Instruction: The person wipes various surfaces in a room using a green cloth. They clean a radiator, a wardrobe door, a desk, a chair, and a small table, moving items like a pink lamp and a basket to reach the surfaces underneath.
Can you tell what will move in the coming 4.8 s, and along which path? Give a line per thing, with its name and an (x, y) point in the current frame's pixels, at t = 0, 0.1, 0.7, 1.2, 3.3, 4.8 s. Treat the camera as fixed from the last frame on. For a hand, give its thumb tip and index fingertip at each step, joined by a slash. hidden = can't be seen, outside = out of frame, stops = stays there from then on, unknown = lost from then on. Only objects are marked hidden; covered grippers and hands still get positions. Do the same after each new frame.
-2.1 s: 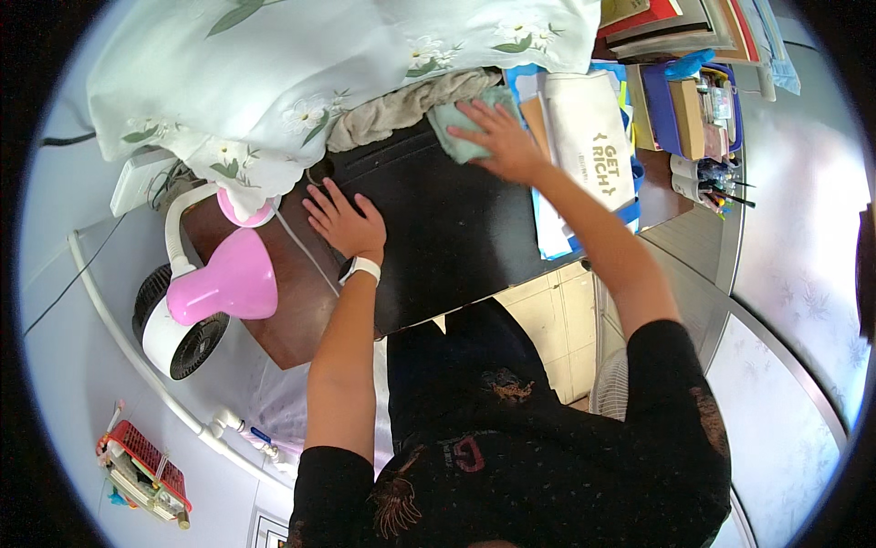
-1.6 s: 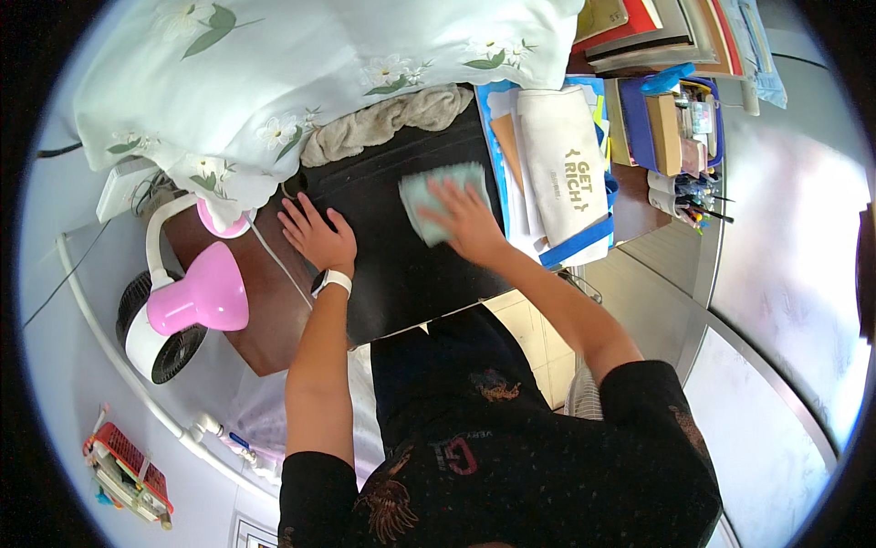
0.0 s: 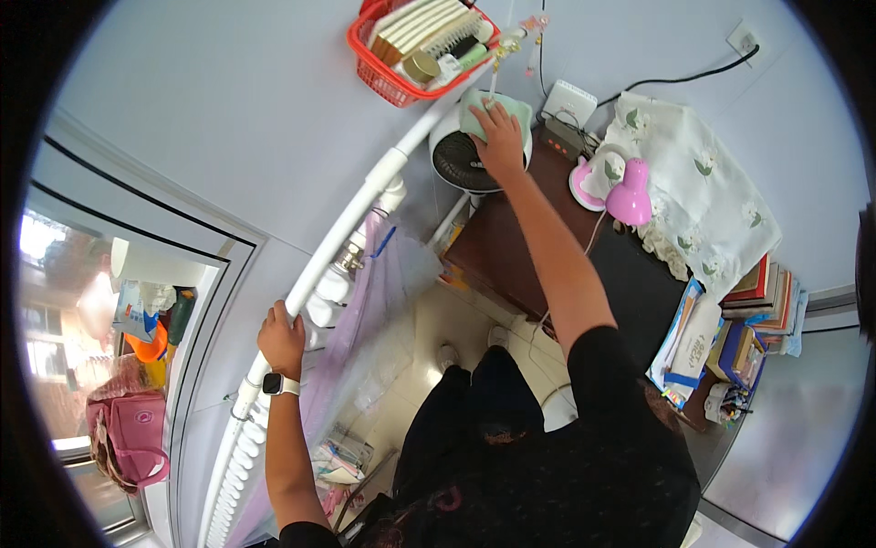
green cloth: (495, 116) (488, 113) (381, 162) (334, 240) hidden (283, 335)
left hand: (293, 316)/(280, 304) (293, 317)/(281, 305) (297, 329)/(283, 320) (301, 326)/(287, 321) (373, 235)/(359, 213) (285, 413)/(244, 413)
right hand: (476, 145)/(477, 115) (476, 138)/(474, 112) (388, 185)/(377, 162) (356, 269)/(326, 255) (397, 159)/(391, 139) (299, 326)/(273, 322)

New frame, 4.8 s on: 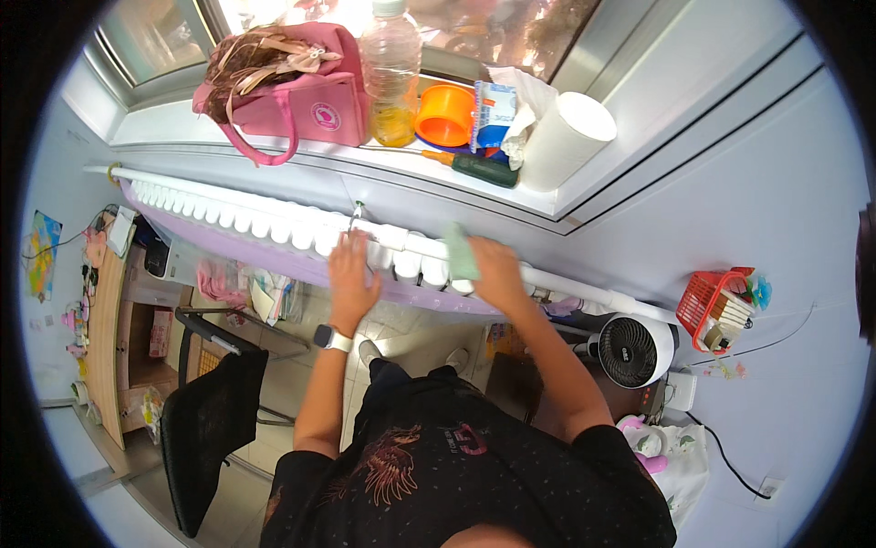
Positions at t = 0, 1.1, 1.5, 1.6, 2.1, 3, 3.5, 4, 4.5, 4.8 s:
green cloth: (461, 255) (534, 306) (392, 255) (409, 263) (376, 264) (268, 203) (293, 203) (204, 182) (312, 238) (346, 234)
left hand: (375, 273)/(363, 231) (304, 229)/(290, 195) (306, 233)/(292, 193) (304, 235)/(290, 194) (312, 234)/(295, 193) (169, 441)/(165, 443) (215, 378)/(209, 374) (240, 236)/(237, 217) (245, 240)/(240, 213) (248, 241)/(240, 215)
right hand: (475, 269)/(472, 242) (521, 328)/(531, 297) (383, 269)/(383, 237) (408, 282)/(408, 245) (363, 283)/(370, 247) (269, 215)/(256, 189) (290, 212)/(281, 183) (204, 190)/(197, 167) (322, 261)/(298, 238) (333, 268)/(334, 227)

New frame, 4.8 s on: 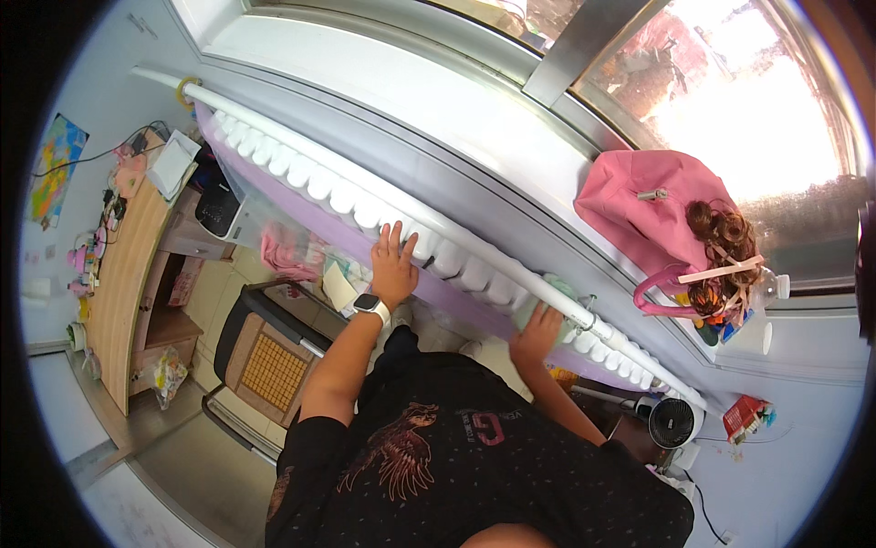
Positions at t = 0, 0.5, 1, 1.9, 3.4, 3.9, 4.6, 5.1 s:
green cloth: (547, 304) (410, 223) (547, 333) (367, 178) (313, 134) (212, 70) (318, 177) (235, 100)
left hand: (407, 263)/(413, 233) (407, 277)/(401, 252) (383, 357)/(376, 347) (342, 351)/(312, 349) (292, 318)/(288, 330) stops
right hand: (517, 328)/(540, 296) (381, 243)/(381, 209) (537, 349)/(549, 317) (369, 209)/(354, 167) (308, 158)/(315, 118) (192, 91)/(197, 68) (320, 204)/(321, 162) (207, 120)/(214, 108)

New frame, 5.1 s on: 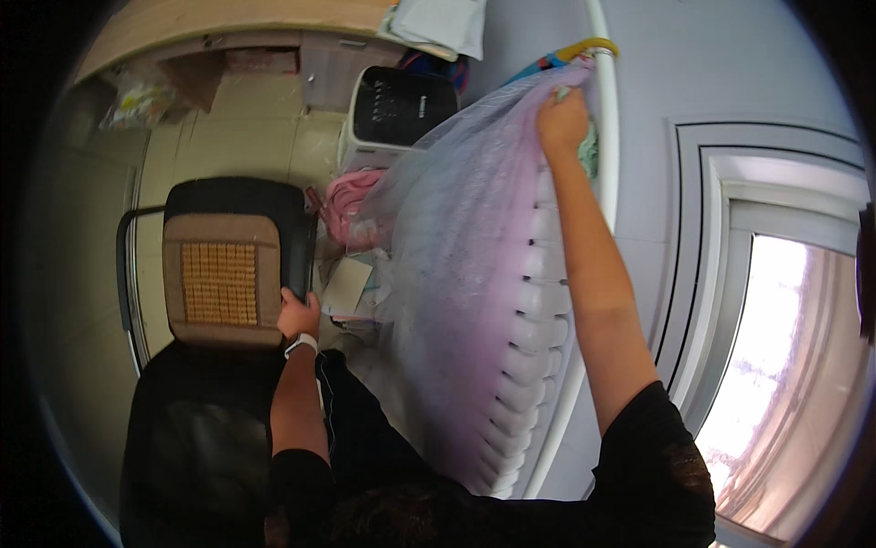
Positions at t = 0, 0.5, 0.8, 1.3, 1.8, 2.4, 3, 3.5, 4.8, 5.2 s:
green cloth: (583, 140) (547, 271) (566, 402) (571, 345) (511, 419) (322, 495) outside outside (162, 503) (124, 490)
left hand: (307, 292)/(289, 296) (308, 290)/(286, 286) (306, 308)/(285, 279) (220, 400)/(204, 345) outside outside outside outside (143, 522)/(134, 523) (142, 520)/(130, 512)
right hand: (549, 93)/(562, 96) (537, 303)/(551, 267) (552, 433)/(570, 410) (548, 354)/(559, 335) (493, 417)/(513, 410) (333, 503)/(318, 481) outside outside (163, 510)/(159, 494) (131, 501)/(121, 484)

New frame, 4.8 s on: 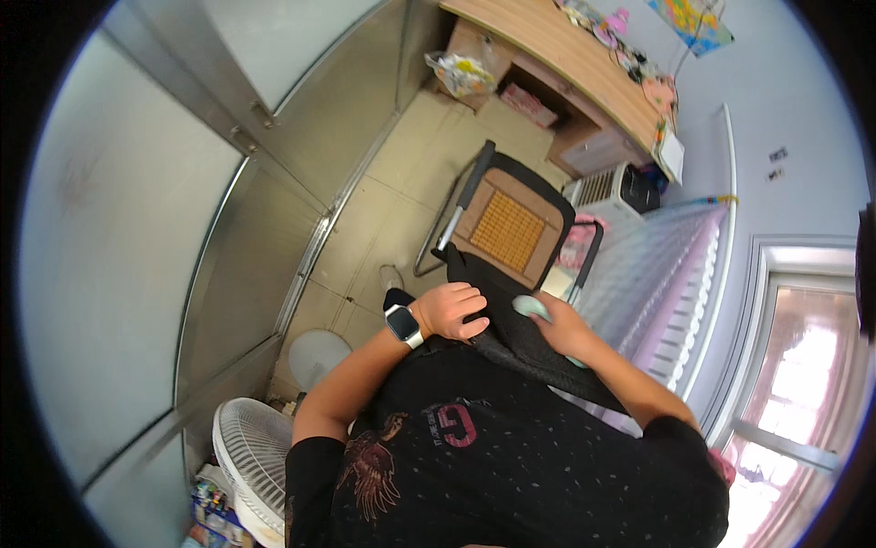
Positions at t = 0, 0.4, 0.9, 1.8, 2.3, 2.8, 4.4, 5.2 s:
green cloth: (532, 310) (524, 274) (531, 309) (195, 35) (168, 162) (164, 84) outside outside
left hand: (480, 323)/(479, 315) (469, 323)/(464, 307) (472, 316)/(463, 314) (322, 287)/(322, 287) (300, 299)/(303, 302) (290, 268)/(286, 263) (287, 78)/(287, 55) (352, 128)/(353, 128)
right hand: (532, 314)/(534, 301) (532, 284)/(527, 268) (523, 321)/(520, 306) (180, 73)/(187, 38) (173, 175)/(153, 192) (169, 98)/(157, 95) outside outside

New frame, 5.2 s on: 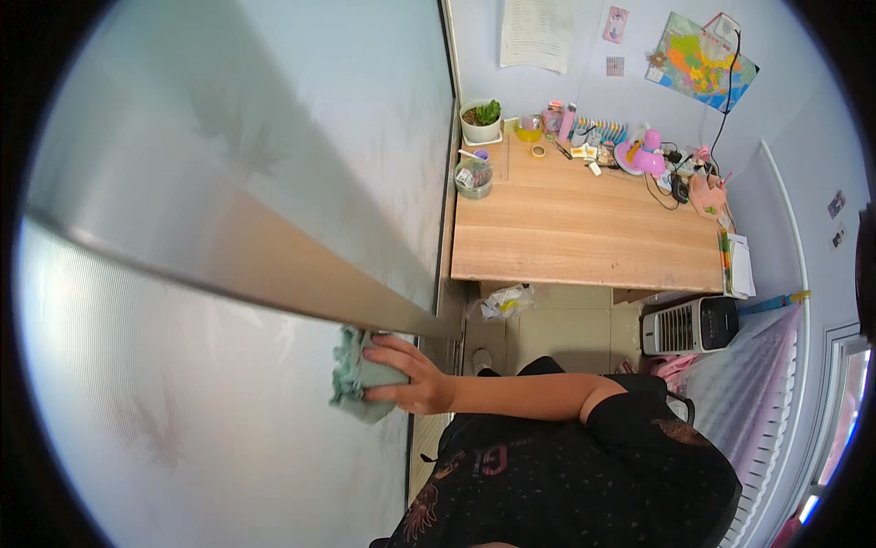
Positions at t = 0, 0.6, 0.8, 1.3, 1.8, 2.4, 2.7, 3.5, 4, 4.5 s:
green cloth: (363, 374) (370, 239) outside (357, 17) (437, 233) (488, 251) (508, 246) (558, 245) (572, 249) (573, 250)
left hand: (443, 449)/(442, 444) (475, 416)/(475, 415) (498, 420)/(499, 420) (399, 364)/(375, 382) (351, 316)/(333, 332) (337, 318)/(312, 349) (376, 296)/(340, 306) (551, 233)/(537, 232) (563, 249)/(558, 231) (566, 237)/(564, 222)
right hand: (374, 396)/(364, 395) (381, 255)/(374, 249) (328, 38)/outside (356, 56)/(365, 20) (439, 247)/(435, 224) (486, 267)/(479, 253) (515, 265)/(510, 243) (568, 246)/(569, 236) (582, 251)/(583, 245) (588, 250)/(591, 255)

